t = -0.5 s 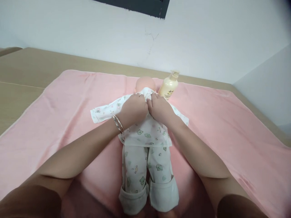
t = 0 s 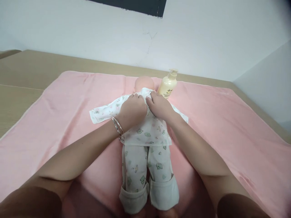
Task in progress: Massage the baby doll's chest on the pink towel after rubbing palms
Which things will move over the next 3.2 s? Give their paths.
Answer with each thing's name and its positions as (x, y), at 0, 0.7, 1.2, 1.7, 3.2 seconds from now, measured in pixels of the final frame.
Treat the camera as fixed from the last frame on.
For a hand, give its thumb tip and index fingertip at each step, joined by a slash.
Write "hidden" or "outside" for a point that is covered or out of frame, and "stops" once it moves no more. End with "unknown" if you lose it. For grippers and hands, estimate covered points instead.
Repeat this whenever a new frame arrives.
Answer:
left hand: (139, 106)/(140, 110) (140, 98)/(140, 102) (136, 87)/(142, 88) (140, 89)/(144, 92) (161, 57)/(165, 63)
right hand: (148, 97)/(148, 99) (146, 99)/(144, 101) (141, 100)/(140, 92) (141, 100)/(139, 90) (166, 86)/(168, 68)

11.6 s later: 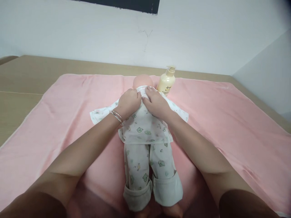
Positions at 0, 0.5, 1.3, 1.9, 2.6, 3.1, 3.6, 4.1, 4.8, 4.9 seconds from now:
left hand: (138, 93)/(138, 99) (138, 92)/(137, 99) (141, 98)/(140, 100) (143, 99)/(140, 99) (142, 97)/(140, 100) (140, 94)/(139, 100) (141, 99)/(137, 99) (139, 96)/(136, 100) (139, 97)/(137, 100) (142, 102)/(139, 100)
right hand: (144, 98)/(144, 92) (142, 99)/(144, 90) (144, 96)/(148, 88) (146, 96)/(149, 90) (145, 96)/(149, 89) (143, 97)/(147, 90) (144, 97)/(146, 91) (144, 101)/(145, 97) (144, 97)/(146, 94) (146, 94)/(147, 94)

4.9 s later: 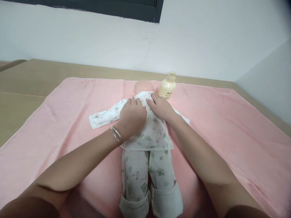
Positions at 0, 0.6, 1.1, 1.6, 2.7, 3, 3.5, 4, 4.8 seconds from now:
left hand: (143, 107)/(140, 104) (141, 101)/(140, 105) (141, 102)/(139, 105) (144, 106)/(142, 106) (143, 106)/(140, 107) (141, 101)/(138, 106) (140, 99)/(137, 104) (140, 99)/(137, 104) (143, 105)/(138, 103)

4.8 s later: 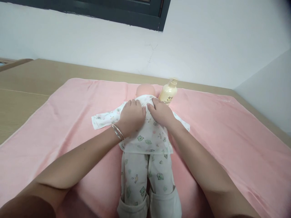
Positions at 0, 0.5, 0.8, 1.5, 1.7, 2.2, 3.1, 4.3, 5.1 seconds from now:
left hand: (144, 108)/(140, 106) (142, 104)/(139, 108) (145, 114)/(143, 107) (144, 113)/(142, 110) (142, 108)/(140, 111) (141, 104)/(139, 108) (138, 98)/(138, 103) (160, 71)/(164, 78) (145, 63)/(159, 69)
right hand: (149, 104)/(150, 104) (146, 107)/(151, 101) (149, 103)/(150, 101) (148, 103)/(151, 100) (147, 107)/(151, 103) (146, 105)/(149, 102) (145, 106)/(144, 100) (175, 87)/(177, 73) (167, 92)/(168, 77)

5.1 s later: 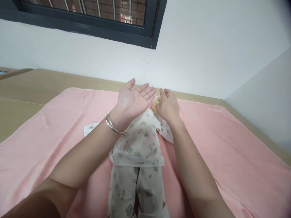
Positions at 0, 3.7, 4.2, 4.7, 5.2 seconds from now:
left hand: (136, 80)/(150, 84) (123, 98)/(130, 86) (136, 122)/(143, 96) (137, 128)/(151, 107) (137, 125)/(150, 105)

